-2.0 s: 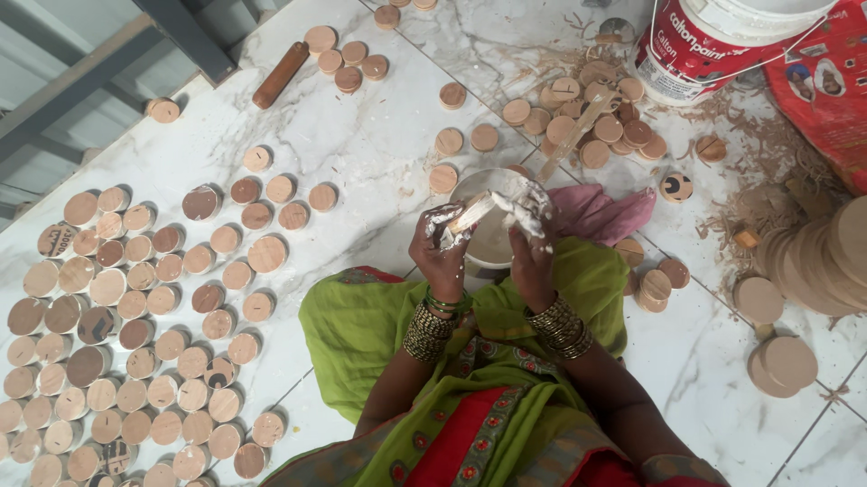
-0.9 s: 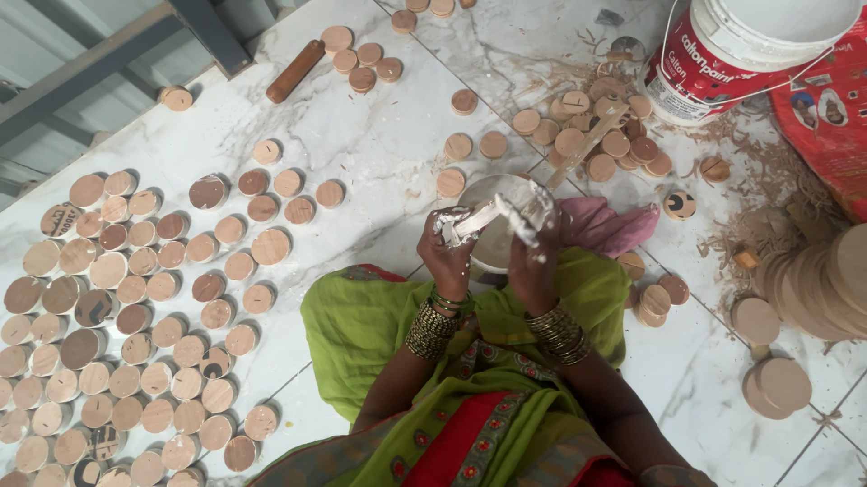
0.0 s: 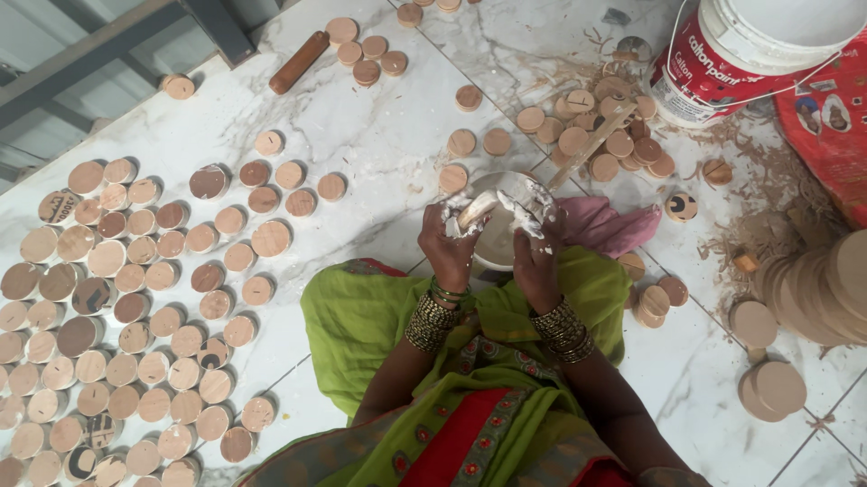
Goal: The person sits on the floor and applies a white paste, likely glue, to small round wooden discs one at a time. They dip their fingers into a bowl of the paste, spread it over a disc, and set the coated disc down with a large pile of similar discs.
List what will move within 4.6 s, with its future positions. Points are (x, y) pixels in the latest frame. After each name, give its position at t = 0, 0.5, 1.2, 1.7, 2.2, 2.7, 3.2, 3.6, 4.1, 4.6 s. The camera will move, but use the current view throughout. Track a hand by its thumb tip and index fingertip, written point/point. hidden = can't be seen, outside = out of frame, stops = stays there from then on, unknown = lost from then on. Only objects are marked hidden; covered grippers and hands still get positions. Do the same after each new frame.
round wooden disc with paste-coated rim: (475, 210) (480, 217) (474, 209) (475, 215) (483, 212) (481, 215) (438, 202) (418, 197) (409, 195) (427, 198)
left hand: (486, 217)/(460, 196) (486, 221)/(441, 186) (484, 218)/(448, 186) (486, 224)/(449, 191) (487, 220)/(461, 197) (486, 221)/(452, 194) (444, 210)/(410, 188) (423, 205)/(395, 184) (418, 202)/(389, 183) (433, 205)/(405, 184)
right hand: (519, 232)/(522, 216) (518, 227)/(517, 210) (529, 232)/(527, 224) (504, 254)/(501, 222) (513, 239)/(515, 211) (521, 230)/(530, 202) (480, 223)/(483, 217) (459, 213)/(463, 211) (443, 220)/(446, 224) (481, 197)/(480, 203)

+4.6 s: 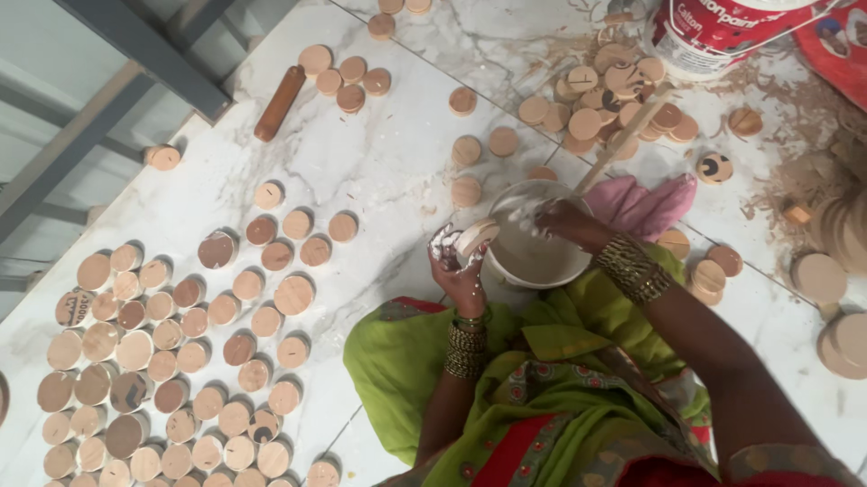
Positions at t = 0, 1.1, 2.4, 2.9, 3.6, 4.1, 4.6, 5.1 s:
round wooden disc with paste-coated rim: (477, 238) (554, 237) (538, 246) (512, 242) (471, 214) (484, 220) (540, 212) (566, 216)
left hand: (486, 245)/(449, 227) (557, 253)/(513, 233) (552, 248)/(508, 229) (527, 246)/(483, 227) (480, 218)/(442, 200) (497, 224)/(456, 207) (557, 217)/(507, 195) (579, 220)/(529, 199)
right hand: (531, 219)/(529, 224) (584, 281)/(574, 255) (589, 256)/(581, 235) (552, 232)/(552, 215) (499, 242)/(503, 240) (509, 243)/(508, 244) (620, 199)/(608, 193) (627, 212)/(626, 178)

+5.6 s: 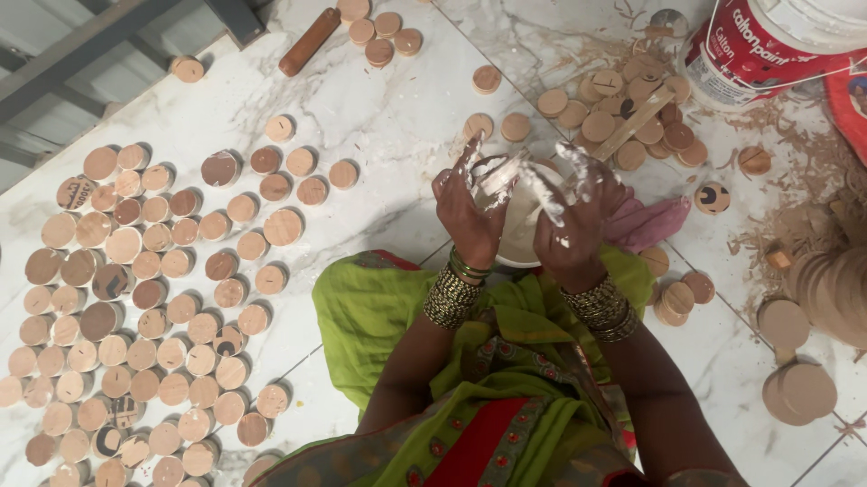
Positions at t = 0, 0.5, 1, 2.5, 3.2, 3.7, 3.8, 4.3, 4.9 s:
round wooden disc with paste-coated rim: (501, 177) (510, 178) (507, 182) (507, 186) (507, 186) (507, 186) (507, 189) (502, 191) (497, 196)
left hand: (513, 182)/(477, 144) (514, 189)/(469, 146) (504, 191)/(471, 152) (507, 203)/(472, 156) (509, 197)/(475, 150) (508, 198)/(467, 144) (513, 197)/(467, 145) (510, 200)/(472, 154) (507, 199)/(469, 163)
right hand: (547, 203)/(531, 169) (566, 196)/(556, 158) (571, 200)/(564, 167) (546, 232)/(529, 201) (562, 212)/(546, 173) (554, 221)/(522, 194) (564, 221)/(548, 190) (551, 221)/(539, 197) (570, 215)/(569, 190)

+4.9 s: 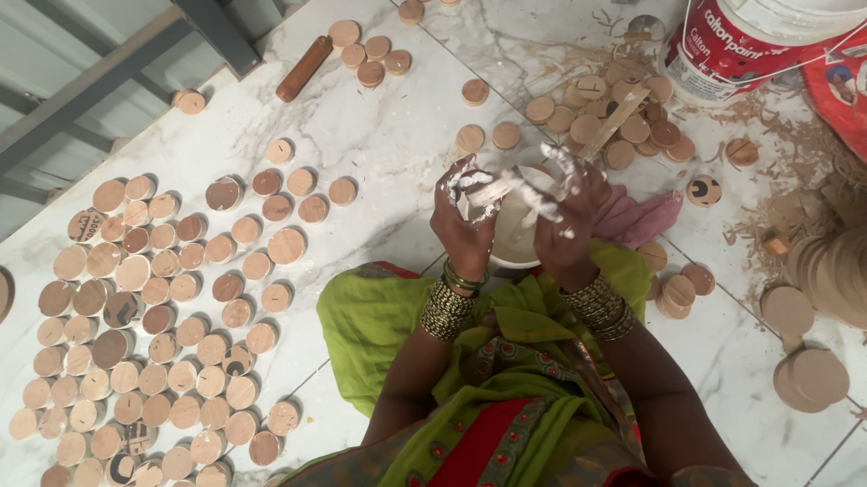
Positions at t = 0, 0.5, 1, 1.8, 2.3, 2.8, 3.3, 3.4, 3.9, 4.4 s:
round wooden disc with paste-coated rim: (490, 192) (465, 182) (419, 181) (426, 176) (432, 179) (431, 174) (428, 176) (430, 175) (420, 177) (418, 172)
left hand: (501, 195)/(462, 162) (479, 182)/(430, 155) (427, 178)/(402, 166) (431, 180)/(413, 162) (436, 188)/(420, 171) (434, 183)/(419, 167) (433, 185)/(418, 171) (433, 183)/(419, 170) (428, 182)/(413, 170) (422, 178)/(407, 167)
right hand: (562, 206)/(559, 182) (536, 210)/(526, 190) (478, 210)/(476, 205) (491, 201)/(482, 195) (471, 222)/(479, 222) (482, 198)/(482, 198) (476, 181)/(470, 174) (468, 178)/(460, 162) (449, 185)/(434, 158) (492, 185)/(493, 180)

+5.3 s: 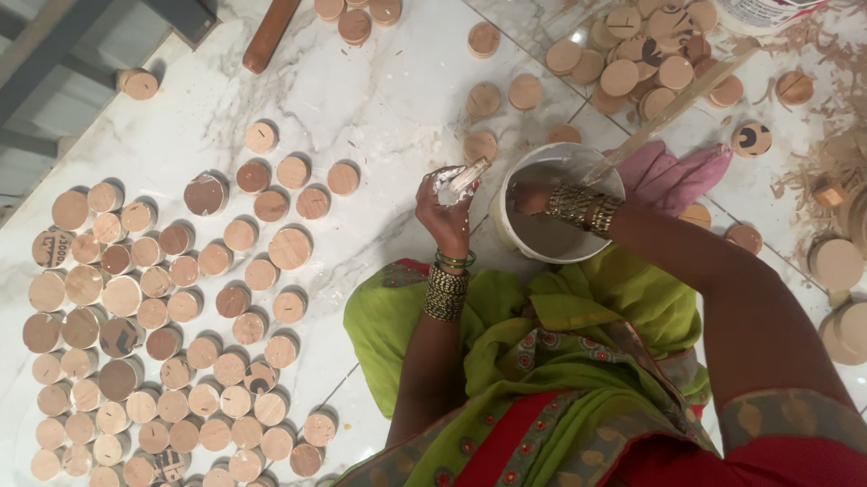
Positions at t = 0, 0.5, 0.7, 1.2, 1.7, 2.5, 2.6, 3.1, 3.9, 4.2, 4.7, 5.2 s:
round wooden disc with paste-coated rim: (467, 176) (474, 178) (476, 178) (477, 173) (469, 176) (467, 175) (469, 174) (467, 179) (453, 175) (445, 172) (381, 185) (348, 209)
left hand: (474, 183)/(456, 171) (485, 190)/(465, 176) (484, 192)/(468, 176) (481, 189)/(462, 173) (475, 185)/(444, 167) (475, 189)/(455, 177) (476, 189)/(456, 176) (481, 190)/(461, 178) (462, 192)/(444, 170) (437, 191)/(418, 171) (350, 209)/(340, 198) (275, 248)/(254, 271)
right hand: (521, 213)/(522, 208) (564, 185)/(558, 188) (553, 175)/(545, 178) (530, 166)/(529, 158) (503, 210)/(478, 176) (512, 192)/(506, 171) (512, 191)/(508, 168) (509, 211)/(495, 185) (501, 209)/(478, 181) (488, 187)/(498, 157) (369, 202)/(367, 166) (320, 217)/(325, 211)

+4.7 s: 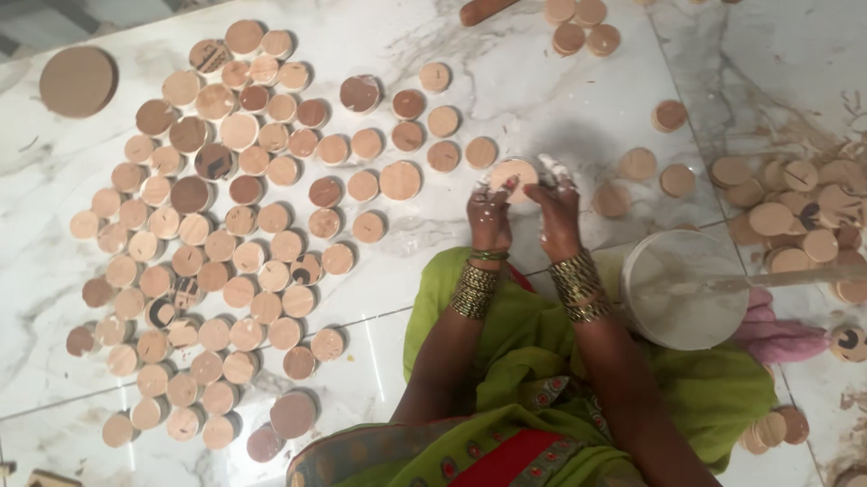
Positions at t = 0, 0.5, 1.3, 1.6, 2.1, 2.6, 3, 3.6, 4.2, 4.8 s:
round wooden disc with paste-coated rim: (513, 180) (462, 182) (431, 202) stops
round light wooden disc: (611, 200) (611, 200) (598, 191) (593, 188) (546, 163) (539, 199) (572, 217) (588, 218) stops
left hand: (510, 181)/(503, 167) (419, 173)/(382, 181) (469, 160)/(426, 150) (483, 161)/(443, 148) (537, 176)/(535, 163) (553, 215)/(553, 199) (596, 233)/(587, 210) (604, 229)/(599, 210) (609, 229)/(604, 209) (616, 238)/(607, 221)
right hand: (527, 186)/(540, 156) (461, 172)/(464, 170) (585, 174)/(637, 170) (584, 172)/(634, 168) (532, 176)/(585, 144) (656, 253)/(704, 230) (626, 282)/(637, 281) (605, 271)/(612, 281) (598, 262)/(601, 276) (660, 272)/(663, 270)

